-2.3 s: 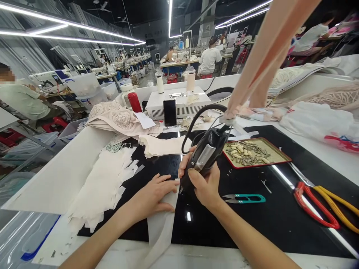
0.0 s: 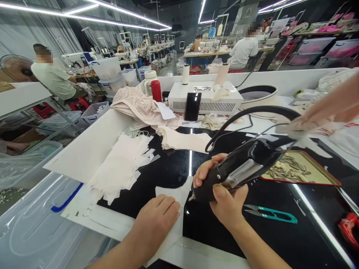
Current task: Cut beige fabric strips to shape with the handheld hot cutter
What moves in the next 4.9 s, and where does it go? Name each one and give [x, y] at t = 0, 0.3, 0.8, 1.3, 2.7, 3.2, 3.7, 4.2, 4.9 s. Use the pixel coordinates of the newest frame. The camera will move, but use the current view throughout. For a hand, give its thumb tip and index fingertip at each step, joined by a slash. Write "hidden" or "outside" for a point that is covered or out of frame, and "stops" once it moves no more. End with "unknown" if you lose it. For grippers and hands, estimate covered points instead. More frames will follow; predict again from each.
black handheld hot cutter: [241, 167] [249, 165] [252, 177] [252, 187] [209, 149] [212, 152] [230, 158] [222, 158] [227, 164]
beige fabric piece: [173, 220] [177, 201] [168, 210] [166, 212] [168, 212] [168, 213] [170, 216] stops
left hand: [174, 208]/[179, 210] [171, 207]/[181, 208] [173, 185]/[181, 185] [169, 188]/[178, 188] [171, 189]/[179, 189] [170, 189]/[178, 190] [175, 194]/[182, 196] [176, 197]/[182, 196] [175, 198]/[182, 197]
right hand: [211, 182]/[213, 162] [217, 184]/[217, 161] [219, 192]/[218, 169] [225, 198]/[225, 172] [188, 159]/[194, 147] [190, 162]/[196, 150] [204, 168]/[209, 153] [194, 169]/[201, 156] [200, 174]/[206, 159]

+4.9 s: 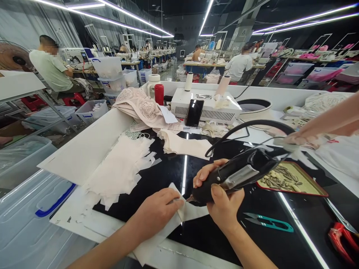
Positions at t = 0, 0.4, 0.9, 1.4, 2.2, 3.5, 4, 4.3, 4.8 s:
black handheld hot cutter: [238, 173] [265, 177] [275, 190] [262, 183] [245, 178] hidden hidden hidden [292, 160]
beige fabric piece: [173, 222] [178, 218] [159, 207] [158, 207] [156, 210] [183, 195] [180, 185] [172, 177] [183, 155]
left hand: [177, 204]/[184, 203] [177, 204]/[186, 205] [186, 210]/[194, 212] [182, 213]/[194, 213] [180, 212]/[193, 211] [180, 192]/[179, 194] [176, 191]/[174, 190] [176, 164]/[175, 158] [171, 142]/[169, 135]
right hand: [210, 181]/[215, 166] [231, 186]/[235, 167] [242, 200]/[245, 177] [232, 195]/[235, 174] [217, 185]/[222, 170] unknown

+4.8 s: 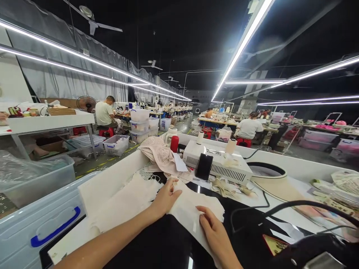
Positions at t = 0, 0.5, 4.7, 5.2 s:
beige fabric piece: [191, 209] [194, 201] [197, 202] [197, 202]
left hand: [180, 190]/[179, 182] [186, 182]/[183, 177] outside unknown
right hand: [199, 213]/[194, 209] [206, 195]/[208, 194] unknown

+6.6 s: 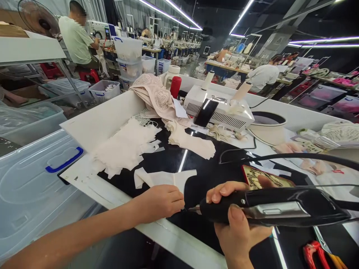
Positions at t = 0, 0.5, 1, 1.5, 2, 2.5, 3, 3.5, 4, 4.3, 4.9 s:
black handheld hot cutter: [272, 207] [267, 206] [265, 213] [267, 218] [262, 218] [258, 215] [258, 215] [259, 212] [259, 213] [258, 211] [289, 190]
beige fabric piece: [167, 180] [167, 180] [167, 181] [166, 180] [167, 182] [166, 182] [165, 182] [165, 182] [165, 182] [165, 182] [156, 188]
left hand: [181, 204]/[179, 208] [181, 203]/[180, 207] [183, 205]/[183, 208] [182, 200]/[182, 202] [179, 203]/[184, 208] [179, 209]/[183, 211] [178, 208]/[182, 212] [178, 209]/[182, 213] [179, 209]/[182, 211] [178, 213]/[184, 206] [180, 208]/[187, 208]
right hand: [230, 198]/[259, 176] [226, 197]/[255, 178] [221, 204]/[250, 182] [223, 209]/[252, 187] [226, 209]/[239, 186] [225, 208]/[253, 186] [224, 207]/[252, 187] [225, 203]/[253, 185] [222, 202]/[250, 184] [218, 202]/[245, 183] [245, 178]/[275, 167]

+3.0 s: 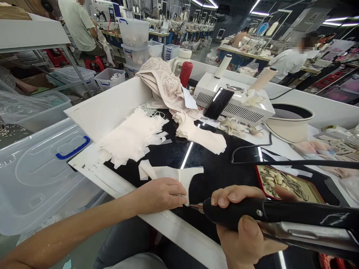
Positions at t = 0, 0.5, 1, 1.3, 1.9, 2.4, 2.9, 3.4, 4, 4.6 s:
black handheld hot cutter: [287, 223] [289, 220] [289, 221] [287, 218] [328, 196] [324, 193] [328, 198] [327, 198] [322, 199] [319, 196]
beige fabric piece: [171, 175] [171, 175] [171, 175] [171, 174] [162, 180] [157, 180] stops
left hand: [184, 202]/[188, 205] [184, 203]/[188, 206] [185, 202]/[188, 204] [184, 205]/[190, 199] [187, 201]/[193, 202] [191, 193]/[196, 191] [197, 193]/[198, 196] [198, 193]/[198, 197] stops
right hand: [243, 210]/[280, 189] [244, 205]/[281, 187] [241, 203]/[277, 186] [234, 202]/[269, 184] [267, 178]/[309, 167] [261, 181]/[296, 171] [262, 187]/[298, 176] [264, 186]/[296, 175] [260, 187]/[295, 176] [256, 185]/[289, 174]

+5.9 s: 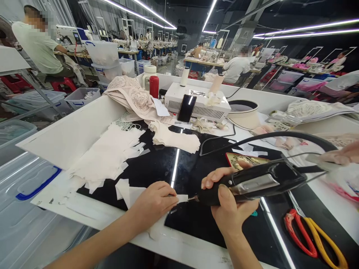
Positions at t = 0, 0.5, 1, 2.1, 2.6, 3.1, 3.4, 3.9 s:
black handheld hot cutter: [256, 182] [252, 183] [233, 175] [242, 185] [250, 188] [257, 206] [258, 213] [249, 199]
beige fabric piece: [140, 195] [140, 196] [139, 196] [138, 196] [139, 196] [143, 198] [144, 197] [146, 200]
left hand: [177, 200]/[180, 202] [168, 200]/[175, 204] [168, 200]/[174, 205] [167, 200]/[174, 204] [169, 201]/[176, 202] [160, 206]/[172, 206] [159, 207]/[172, 206] [181, 228]/[176, 208]
right hand: [216, 181]/[238, 165] [218, 179]/[239, 163] [203, 173]/[224, 158] [209, 183]/[229, 165] [214, 183]/[237, 167] [217, 196]/[246, 178] [217, 202]/[247, 184] [213, 191]/[241, 175]

